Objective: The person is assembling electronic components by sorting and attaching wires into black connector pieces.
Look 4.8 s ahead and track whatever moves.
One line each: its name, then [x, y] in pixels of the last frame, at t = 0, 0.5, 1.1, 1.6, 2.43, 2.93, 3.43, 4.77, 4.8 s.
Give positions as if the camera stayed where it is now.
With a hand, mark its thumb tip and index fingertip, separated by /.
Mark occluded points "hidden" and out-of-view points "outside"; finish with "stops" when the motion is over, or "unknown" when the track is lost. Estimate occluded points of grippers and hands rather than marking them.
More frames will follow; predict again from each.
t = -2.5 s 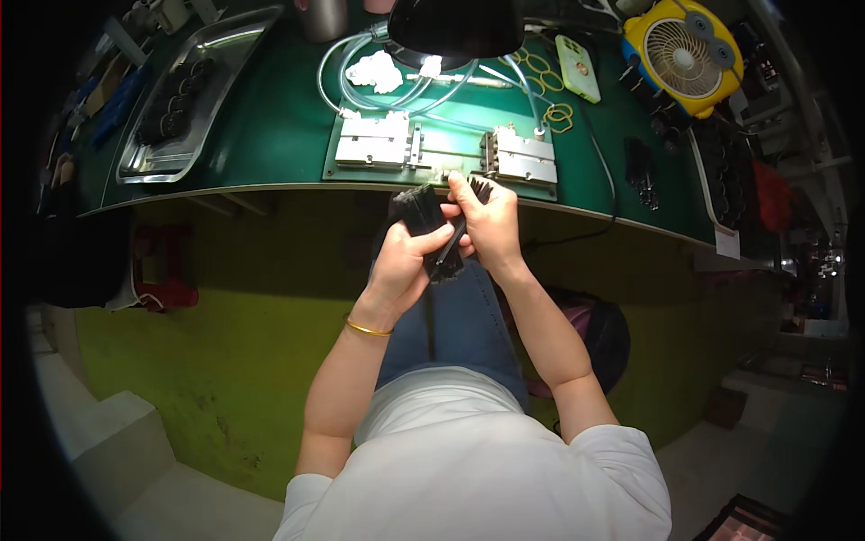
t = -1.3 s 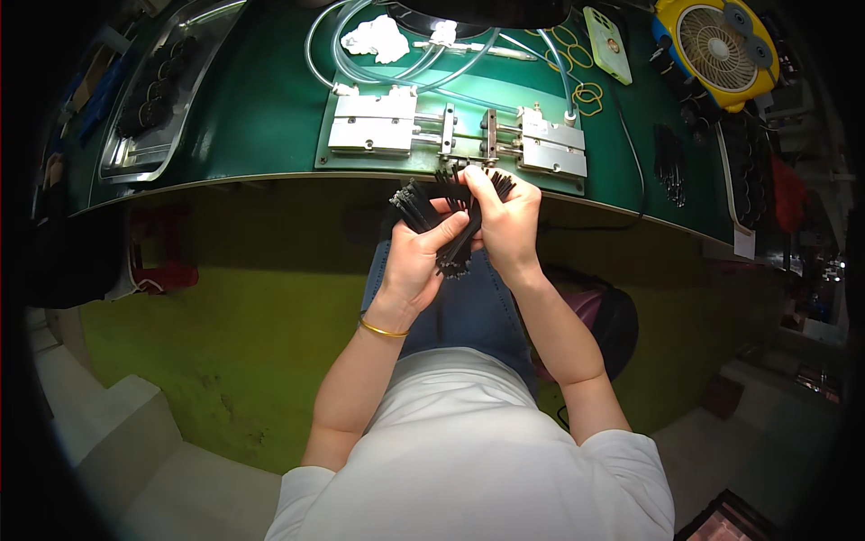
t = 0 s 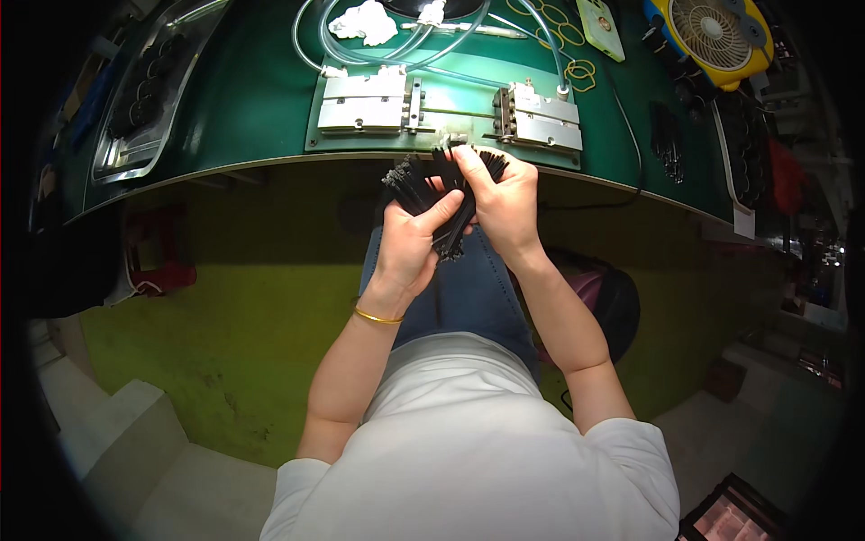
bundle of thin black rods: [418, 196] [417, 197] [416, 198] [414, 196] [419, 194] [414, 198] [419, 192] [383, 249] [383, 247]
bundle of thin black rods: [466, 199] [465, 195] [466, 200] [465, 197] [468, 194] [465, 199] [470, 194] [503, 288] [504, 289]
right hand: [462, 151]/[447, 163] [464, 147]/[450, 162] [459, 151]/[451, 173] [462, 150]/[450, 163] [466, 147]/[455, 166] [461, 150]/[449, 165] [465, 148]/[454, 164] [472, 247]/[467, 265] [473, 247]/[468, 265]

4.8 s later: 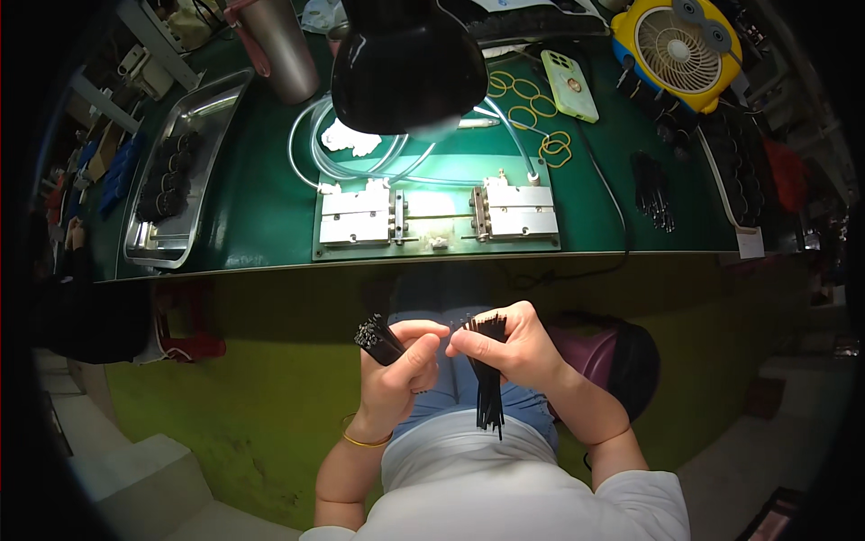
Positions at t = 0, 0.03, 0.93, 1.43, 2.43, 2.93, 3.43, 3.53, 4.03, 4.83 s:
bundle of thin black rods: [383, 345] [382, 343] [396, 341] [424, 333] [415, 316] [427, 322] [441, 326] [440, 333] [421, 315] [411, 298]
bundle of thin black rods: [488, 372] [488, 373] [488, 370] [482, 337] [468, 317] [481, 320] [487, 327] [488, 334] [473, 315] [463, 290]
left hand: [426, 341]/[442, 338] [426, 339]/[443, 336] [428, 329]/[456, 338] [470, 334]/[473, 334] [456, 316]/[458, 315] [465, 325]/[464, 320] [475, 332]/[475, 327] [477, 334]/[477, 330] [463, 311]/[462, 306] [452, 295]/[447, 284]
right hand: [457, 339]/[456, 354] [457, 339]/[456, 355] [458, 338]/[456, 352] [458, 299]/[452, 312] [454, 281]/[447, 291] [464, 289]/[456, 297] [479, 297]/[470, 305] [478, 301]/[470, 310] [459, 274]/[454, 283] [448, 253]/[441, 263]

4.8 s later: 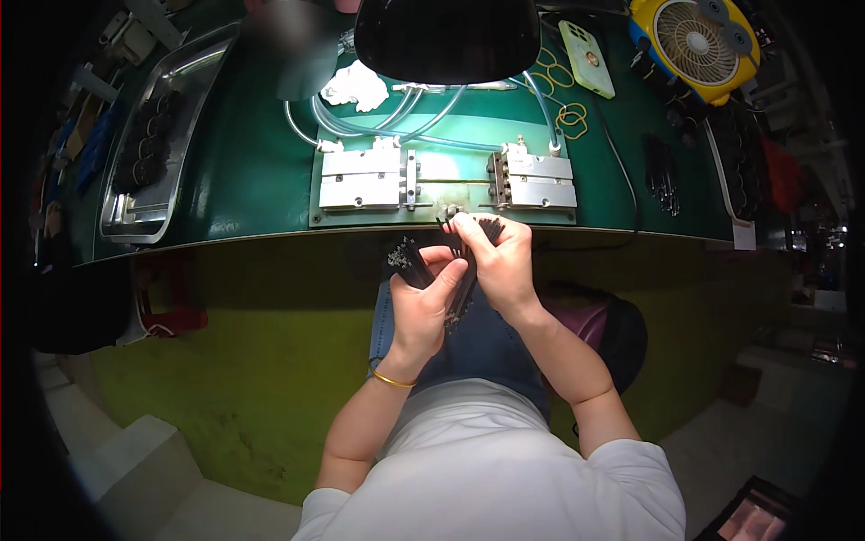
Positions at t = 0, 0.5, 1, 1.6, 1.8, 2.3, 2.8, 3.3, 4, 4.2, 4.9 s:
bundle of thin black rods: [414, 268] [411, 266] [417, 310] [399, 349] [407, 353] [408, 362] [405, 366] [408, 371] [466, 399] [463, 393] [412, 398]
bundle of thin black rods: [472, 261] [471, 261] [493, 338] [522, 383] [521, 381] [531, 396] [532, 402] [534, 409] [521, 379] [516, 380] [510, 390]
left hand: [459, 265]/[453, 254] [461, 262]/[453, 255] [475, 320]/[467, 317] [455, 337]/[462, 329] [457, 346]/[465, 336] [468, 354]/[471, 341] [473, 370]/[466, 359] [478, 377]/[467, 367] [505, 392]/[494, 388] [516, 391]/[513, 389] [463, 353]/[466, 350]
right hand: [457, 220]/[448, 231] [457, 218]/[449, 233] [465, 292]/[457, 306] [490, 355]/[485, 366] [491, 351]/[486, 364] [497, 373]/[494, 384] [498, 385]/[490, 394] [503, 393]/[495, 401] [493, 351]/[489, 363] [488, 363]/[489, 372] [487, 373]/[499, 382]

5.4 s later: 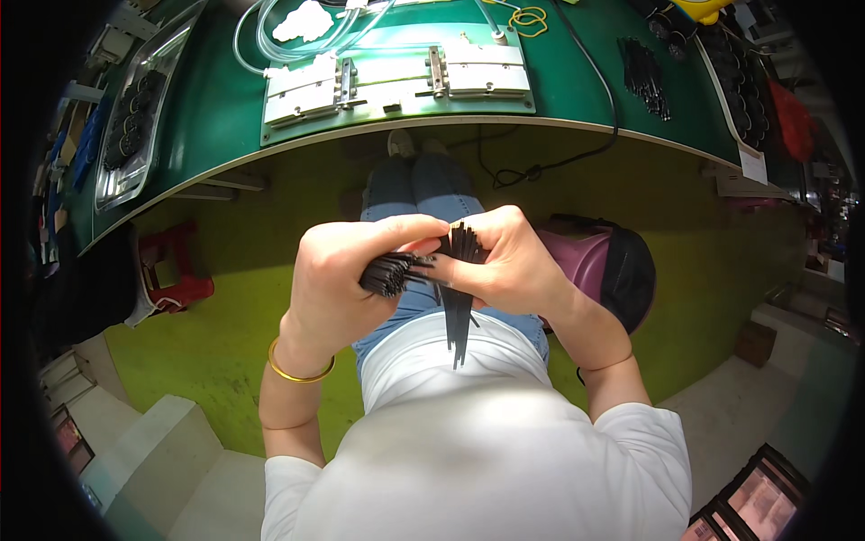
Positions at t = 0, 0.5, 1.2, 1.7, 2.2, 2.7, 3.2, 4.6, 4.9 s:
bundle of thin black rods: [388, 275] [367, 306] [342, 264] [344, 263] [366, 259] [446, 305] [442, 270] [387, 205] [395, 181]
bundle of thin black rods: [459, 291] [477, 287] [471, 291] [471, 294] [618, 93] [637, 67] stops
left hand: [413, 260]/[437, 228] [410, 263]/[407, 251] [419, 252]/[407, 242] [418, 256]/[409, 245] [425, 261]/[416, 255] [472, 312]/[475, 314] [470, 287]/[471, 288] [413, 215]/[422, 201] [426, 191]/[433, 175]
right hand: [429, 267]/[419, 262] [432, 267]/[431, 280] [433, 267]/[446, 279] [434, 269]/[451, 276] [599, 55]/[610, 81] [612, 48]/[638, 48] [417, 263]/[409, 283] [404, 183]/[408, 195] [410, 155]/[411, 162]

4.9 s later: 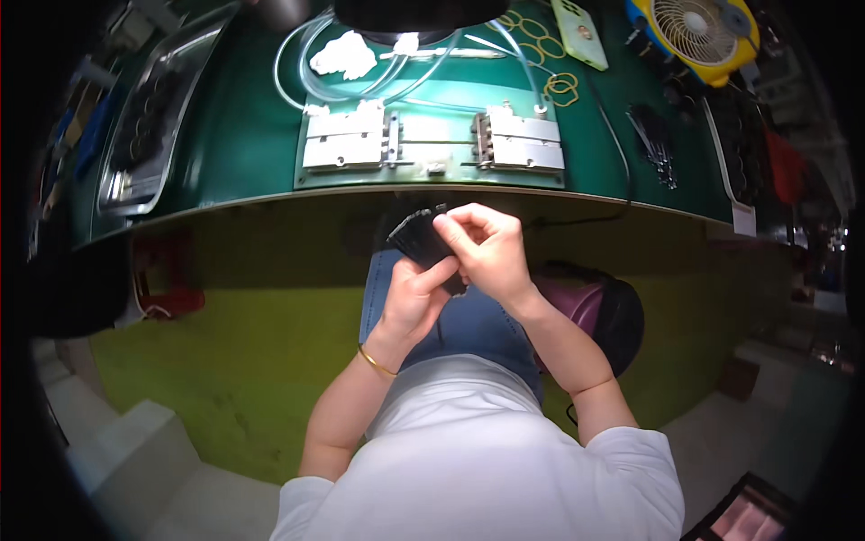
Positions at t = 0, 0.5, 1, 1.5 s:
bundle of thin black rods: [423, 242] [414, 226] [411, 220] [411, 218]
left hand: [452, 254]/[457, 238] [443, 238]/[447, 225] [440, 230]/[447, 222] [440, 229]/[447, 221]
right hand: [442, 220]/[440, 225] [439, 192]/[428, 204] [440, 184]/[427, 195] [443, 180]/[428, 191]

